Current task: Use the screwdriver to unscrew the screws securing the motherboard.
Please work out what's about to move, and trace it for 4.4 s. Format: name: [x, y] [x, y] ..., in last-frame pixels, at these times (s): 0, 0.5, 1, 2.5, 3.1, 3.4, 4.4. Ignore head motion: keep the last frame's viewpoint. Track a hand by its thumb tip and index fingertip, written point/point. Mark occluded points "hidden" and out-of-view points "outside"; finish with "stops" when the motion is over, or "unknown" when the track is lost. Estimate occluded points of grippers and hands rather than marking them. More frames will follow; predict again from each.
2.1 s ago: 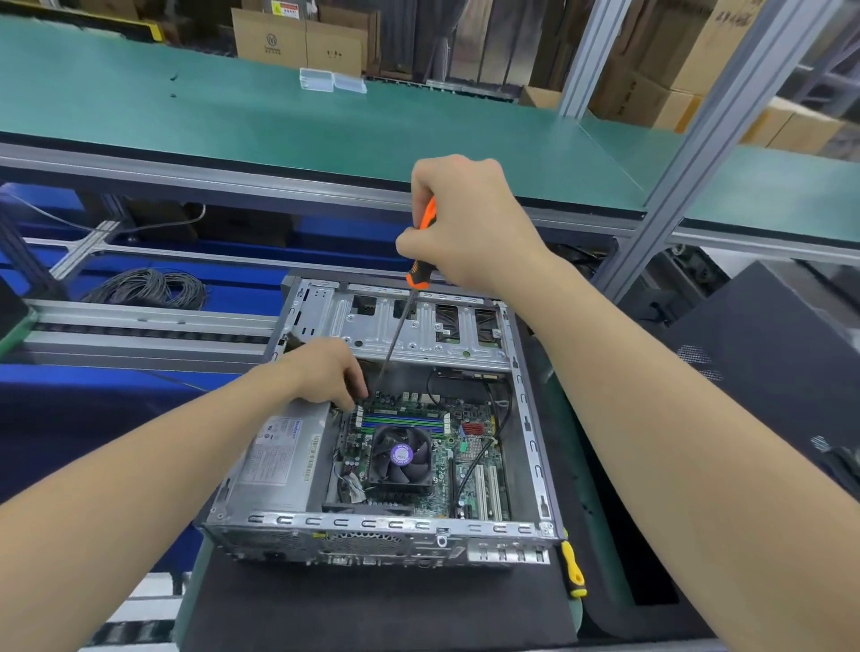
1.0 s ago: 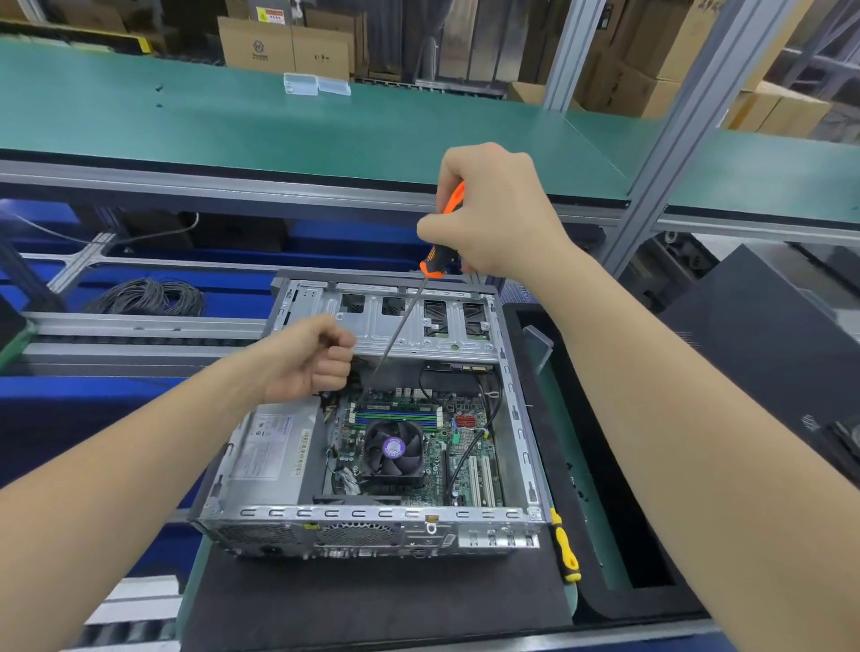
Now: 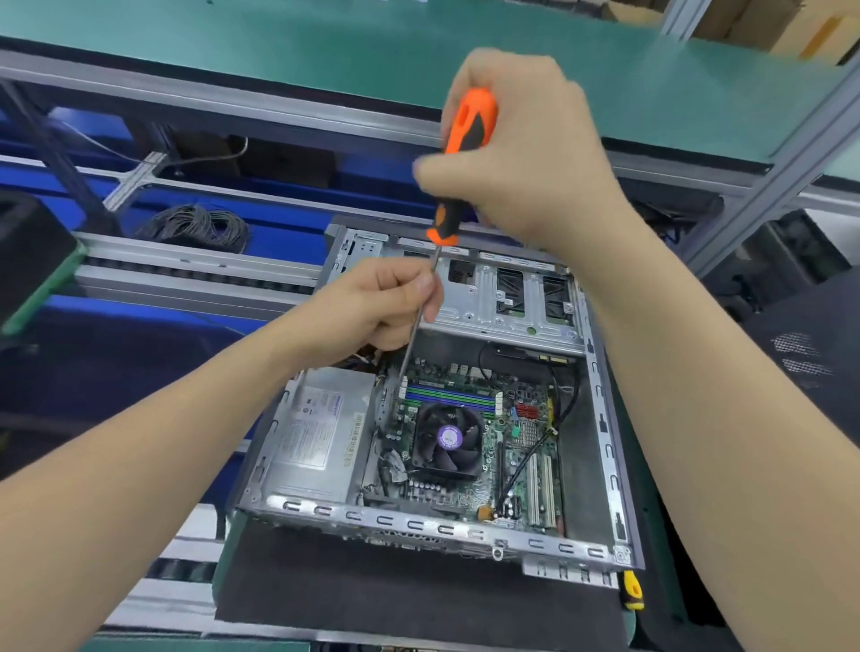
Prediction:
orange and black screwdriver: [445, 229] [409, 297] [405, 302] [396, 311] [392, 333] [398, 343] [398, 368]
left hand: [433, 285]/[426, 322] [419, 321]/[424, 356] [412, 328]/[409, 364] [405, 335]/[393, 370] [401, 373]/[414, 366] [394, 366]/[380, 372] [407, 412]/[351, 405]
right hand: [429, 167]/[456, 143] [391, 242]/[408, 229] [386, 252]/[401, 237] [372, 262]/[387, 247] [366, 310]/[378, 283] [398, 352]/[393, 314] [358, 368]/[377, 352]

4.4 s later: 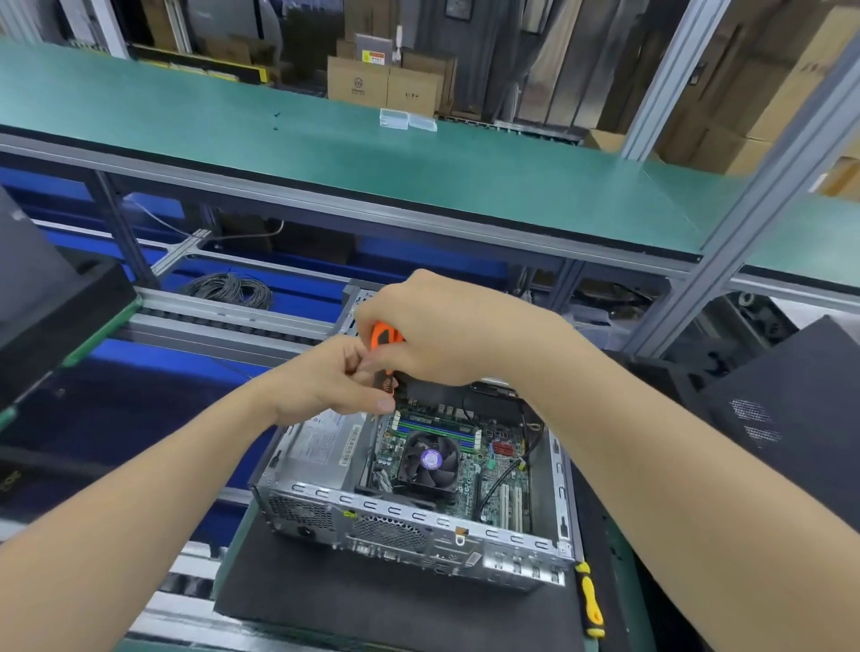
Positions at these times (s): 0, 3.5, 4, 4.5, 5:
orange and black screwdriver: [387, 370] [388, 399] [385, 360] [385, 364] [379, 349]
left hand: [392, 407]/[352, 402] [396, 409]/[389, 422] [402, 411]/[392, 386] [397, 404]/[420, 395] [404, 408]/[410, 397]
right hand: [360, 357]/[373, 353] [343, 334]/[388, 343] [367, 370]/[400, 365] [376, 380]/[391, 377] [365, 351]/[388, 352]

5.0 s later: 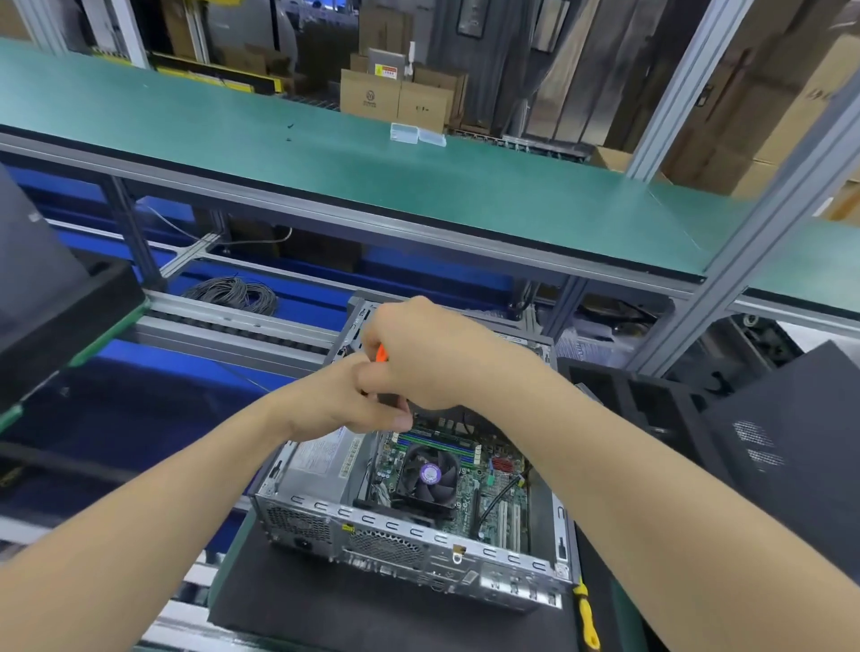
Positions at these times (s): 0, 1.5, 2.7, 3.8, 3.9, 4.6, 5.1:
orange and black screwdriver: [383, 363] [400, 389] [382, 383] [394, 339] [406, 328] [428, 319] [392, 336]
left hand: [405, 423]/[412, 411] [402, 422]/[363, 424] [383, 434]/[350, 441] [349, 408]/[364, 402] [355, 409]/[399, 409] [385, 410]/[406, 406] [390, 392]/[396, 402]
right hand: [369, 365]/[392, 367] [397, 394]/[385, 411] [385, 374]/[374, 353] [387, 348]/[382, 337] [401, 333]/[398, 325] [424, 320]/[422, 314] [383, 339]/[383, 333]

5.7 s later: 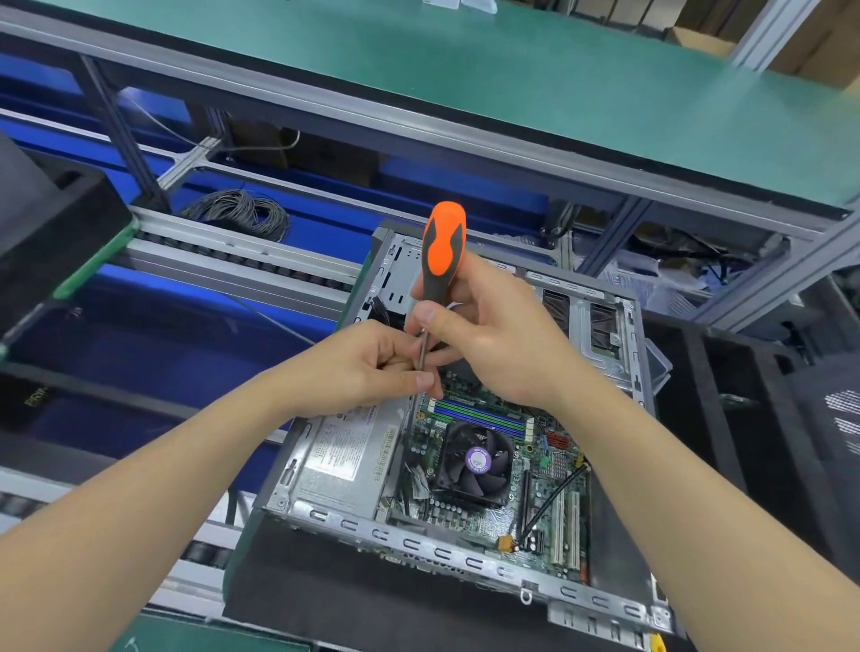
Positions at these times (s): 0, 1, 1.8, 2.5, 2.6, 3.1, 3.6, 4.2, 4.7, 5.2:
orange and black screwdriver: [431, 298] [457, 260] [793, 173] outside outside [743, 275] [679, 344] [671, 342] [660, 344] [653, 370]
left hand: [436, 372]/[439, 391] [416, 391]/[442, 390] [479, 479]/[477, 440] [507, 443]/[499, 445] [498, 424]/[487, 433] [519, 366]/[512, 384] [595, 396]/[610, 397] [600, 396]/[603, 409] [598, 396]/[613, 404] [595, 410]/[596, 435]
right hand: [420, 306]/[419, 297] [449, 265]/[449, 259] [772, 177]/[769, 174] [853, 188]/[838, 184] [859, 186]/[844, 182] [728, 275]/[743, 269] [675, 342]/[692, 343] [667, 339]/[684, 344] [659, 353]/[667, 345] [675, 313]/[707, 338]

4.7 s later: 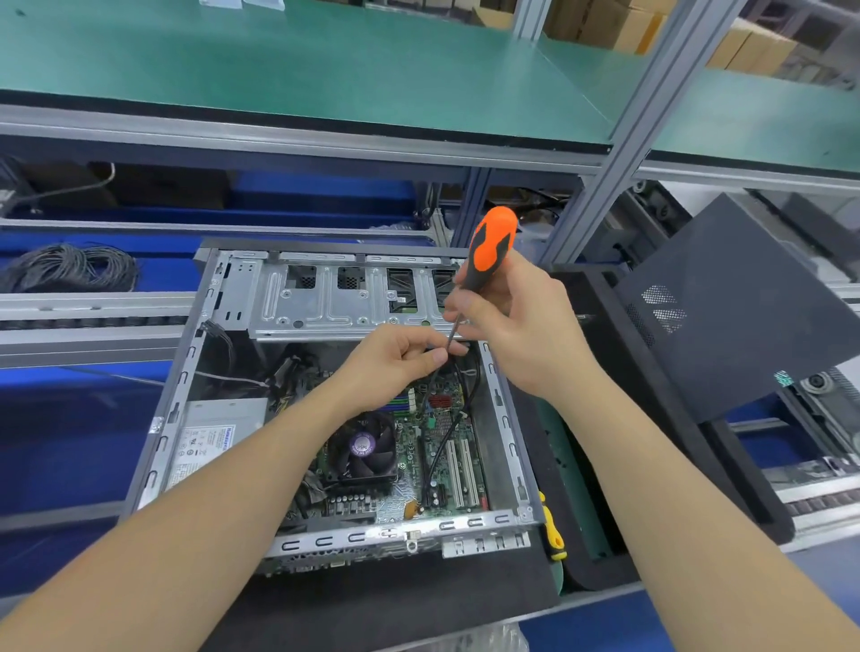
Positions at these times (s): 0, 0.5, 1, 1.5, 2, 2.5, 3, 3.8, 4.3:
orange and black screwdriver: [469, 288] [464, 312] [464, 296] [482, 296] [477, 300] [462, 295] [460, 303] [453, 301] [463, 294]
left hand: [443, 348]/[458, 351] [444, 361]/[450, 382] [440, 296]/[460, 283] [471, 302]/[491, 296] [476, 304]/[501, 308] [475, 322]/[457, 312] [459, 320]/[468, 339] [491, 304]/[463, 302] [459, 310]/[414, 322]
right hand: [460, 295]/[462, 287] [442, 258]/[479, 272] [453, 255]/[478, 254] [513, 273]/[501, 300] [439, 226]/[508, 233] [459, 289]/[472, 275] [472, 286]/[464, 302] [462, 234]/[469, 239] [480, 269]/[456, 293]

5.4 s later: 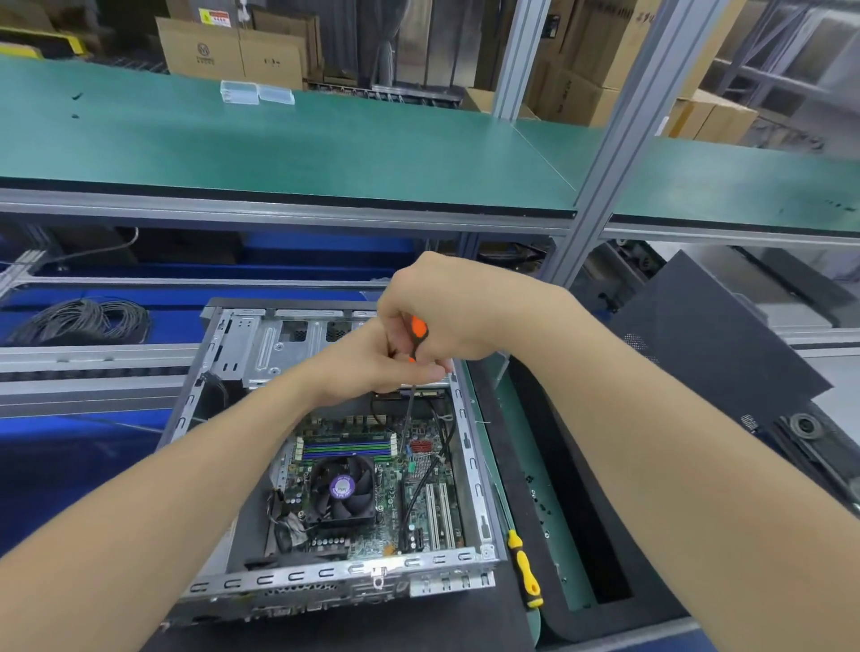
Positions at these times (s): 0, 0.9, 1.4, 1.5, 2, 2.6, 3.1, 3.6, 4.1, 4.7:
orange and black screwdriver: [417, 352] [414, 355] [410, 348] [410, 349] [431, 337] [455, 311] [450, 344] [436, 366] [433, 366] [441, 349]
left hand: [443, 367]/[441, 366] [437, 372]/[416, 372] [413, 406]/[416, 416] [413, 408]/[416, 418] [386, 431]/[398, 430] [405, 457]/[396, 451] [378, 428]/[378, 433] [425, 422]/[435, 423] [426, 452]/[434, 456] [429, 450]/[418, 454]
right hand: [425, 351]/[411, 349] [408, 321]/[401, 311] [399, 341]/[399, 323] [388, 335]/[413, 328] [414, 314]/[448, 329] [442, 283]/[466, 307] [434, 313]/[466, 326] [426, 337]/[452, 348] [423, 337]/[447, 346] [432, 318]/[462, 329]

